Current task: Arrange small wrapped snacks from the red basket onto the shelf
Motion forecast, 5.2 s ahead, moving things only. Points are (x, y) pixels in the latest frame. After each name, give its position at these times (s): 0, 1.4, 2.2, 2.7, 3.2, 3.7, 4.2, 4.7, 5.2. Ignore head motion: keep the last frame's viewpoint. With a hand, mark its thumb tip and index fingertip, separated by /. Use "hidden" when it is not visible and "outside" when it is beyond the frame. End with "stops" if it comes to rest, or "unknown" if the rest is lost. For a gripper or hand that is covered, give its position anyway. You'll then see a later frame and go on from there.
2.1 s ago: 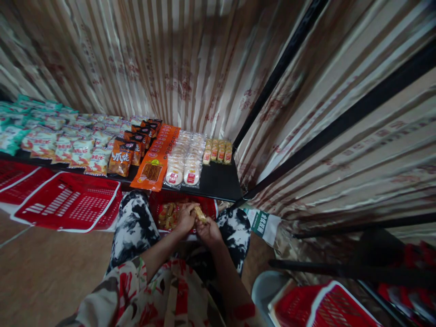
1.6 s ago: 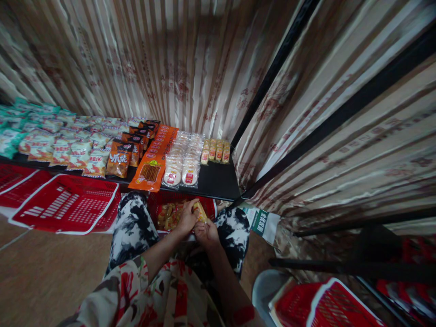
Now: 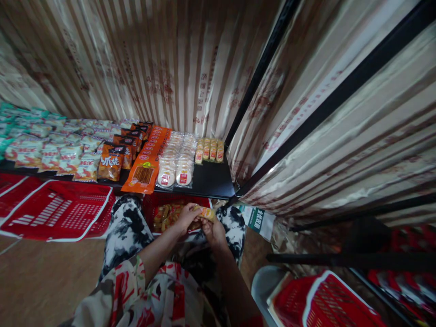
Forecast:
small yellow wrapped snack with red label: (207, 214) (206, 195) (209, 181) (211, 174) (210, 168) (211, 162) (209, 159) stops
left hand: (203, 209)/(200, 208) (205, 200)/(204, 200) (206, 186)/(207, 184) (207, 184)/(210, 179) (209, 176)/(211, 173) (211, 169)/(214, 168) (211, 167)/(213, 164) stops
right hand: (209, 213)/(206, 214) (210, 198)/(209, 195) (212, 184)/(211, 181) (214, 177)/(213, 175) (214, 171)/(212, 170) (214, 166)/(213, 165) (212, 162)/(211, 161) stops

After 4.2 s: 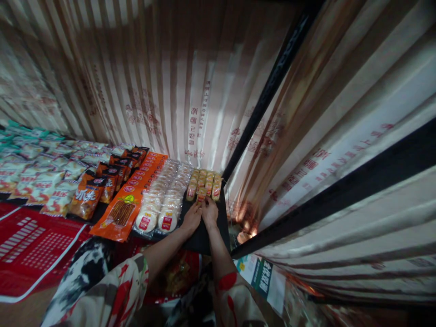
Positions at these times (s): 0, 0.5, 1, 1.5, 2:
left hand: (201, 209)/(205, 204) (201, 206)/(203, 202) (200, 206)/(204, 202) (201, 205)/(204, 202) (200, 216)/(204, 216)
right hand: (204, 201)/(203, 197) (203, 200)/(205, 194) (203, 204)/(203, 194) (204, 204)/(203, 195) (203, 215)/(200, 206)

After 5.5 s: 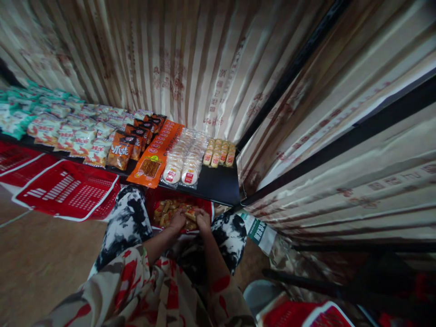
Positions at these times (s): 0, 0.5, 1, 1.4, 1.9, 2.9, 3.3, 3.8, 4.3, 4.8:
small yellow wrapped snack with red label: (191, 216) (192, 216) (190, 217) (191, 218) (195, 218) (209, 204) (216, 191) (219, 180) (222, 174) (224, 168)
left hand: (183, 216)/(187, 212) (182, 216)/(185, 211) (182, 221)/(187, 212) (185, 223)/(188, 217) (193, 225)/(194, 221) (202, 216)/(204, 211) (206, 204)/(211, 198) (210, 193)/(214, 184) (216, 186)/(221, 179) (218, 183)/(224, 176)

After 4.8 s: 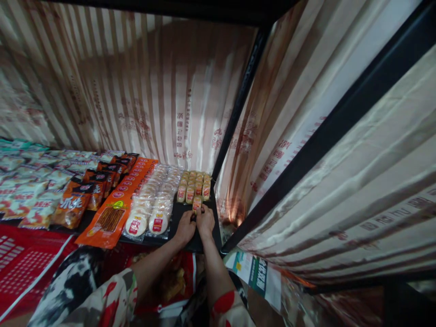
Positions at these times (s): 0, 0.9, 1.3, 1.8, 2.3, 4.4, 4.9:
small yellow wrapped snack with red label: (197, 204) (200, 196) stops
left hand: (191, 224)/(198, 214) (198, 208)/(200, 203) (198, 207)/(200, 203) (197, 207)/(199, 203) (197, 212)/(200, 208) unknown
right hand: (200, 208)/(201, 205) (203, 200)/(205, 197) stops

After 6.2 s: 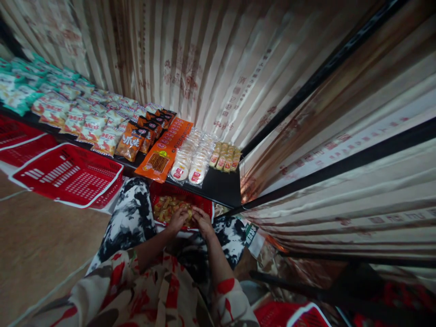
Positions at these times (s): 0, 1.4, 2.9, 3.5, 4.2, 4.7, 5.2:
small yellow wrapped snack with red label: (190, 214) (188, 213) (194, 214) (201, 219) (211, 207) (221, 196) (230, 188)
left hand: (190, 214)/(189, 213) (182, 203)/(185, 209) (189, 207)/(189, 210) unknown
right hand: (192, 212)/(192, 209) (192, 215)/(191, 214) (201, 212)/(200, 211) (208, 209)/(207, 208) (213, 207)/(212, 204) (223, 201)/(222, 197) (228, 194)/(230, 188)

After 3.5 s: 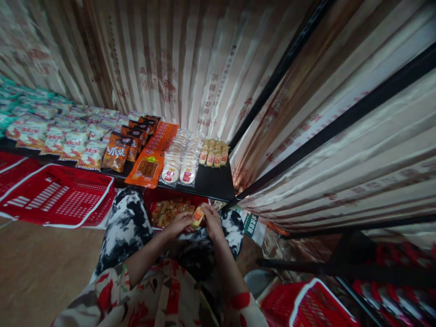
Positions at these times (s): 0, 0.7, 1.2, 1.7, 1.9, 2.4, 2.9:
small yellow wrapped snack with red label: (198, 217) (205, 204) (214, 192) (221, 183) (223, 182) (227, 174) (228, 168)
right hand: (202, 206)/(203, 205) (206, 203)/(206, 201) (216, 196)/(215, 192) (221, 188)/(222, 183) (221, 187)/(224, 180) (224, 178)/(228, 173) (226, 171)/(230, 167)

